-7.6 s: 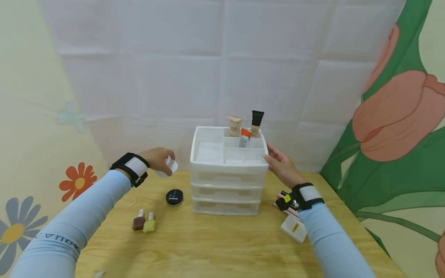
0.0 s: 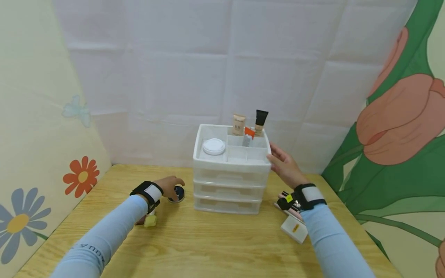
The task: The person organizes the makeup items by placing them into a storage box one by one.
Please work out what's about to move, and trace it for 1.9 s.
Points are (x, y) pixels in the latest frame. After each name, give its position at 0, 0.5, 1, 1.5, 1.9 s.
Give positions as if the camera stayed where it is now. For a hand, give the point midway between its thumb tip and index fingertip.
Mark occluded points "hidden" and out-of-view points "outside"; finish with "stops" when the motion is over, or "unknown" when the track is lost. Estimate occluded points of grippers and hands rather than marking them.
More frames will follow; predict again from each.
powder jar with dark blue lid: (178, 194) (179, 193) (179, 193) (174, 187) (172, 184)

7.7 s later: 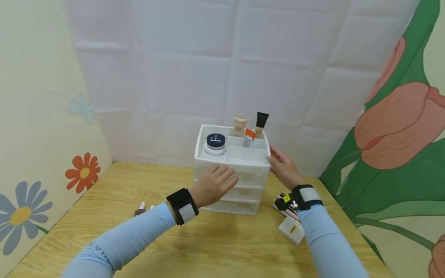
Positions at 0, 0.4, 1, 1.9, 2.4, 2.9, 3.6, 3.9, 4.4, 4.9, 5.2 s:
clear plastic drawer: (232, 177) (233, 177) (232, 178) (231, 191) (232, 194) (232, 201) (232, 206) stops
left hand: (242, 179) (244, 176) (244, 176) (244, 191) (244, 194) (246, 204) (247, 210) (245, 211) (228, 200) (191, 189) (178, 196)

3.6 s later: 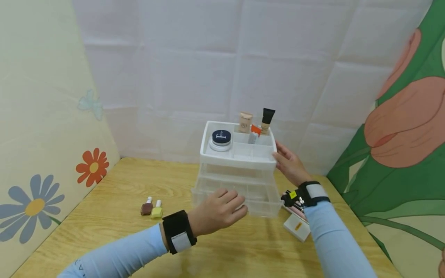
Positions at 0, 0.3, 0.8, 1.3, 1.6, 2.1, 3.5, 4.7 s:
yellow nail polish bottle: (157, 211) (157, 211) (157, 211) (157, 211) (157, 211) (157, 211) (159, 213) (200, 202)
left hand: (252, 207) (249, 208) (232, 197) (196, 185) (183, 192) (172, 208) (171, 215) (187, 190)

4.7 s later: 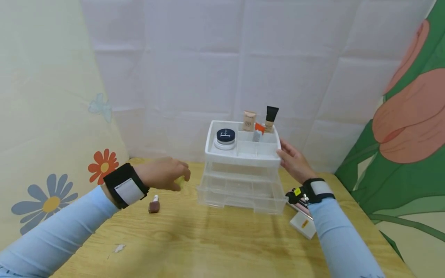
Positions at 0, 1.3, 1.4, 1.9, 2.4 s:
yellow nail polish bottle: (180, 181) (254, 176) (258, 178) (266, 185) (270, 188)
left hand: (192, 187) (264, 185) (266, 186) (274, 194) (278, 196)

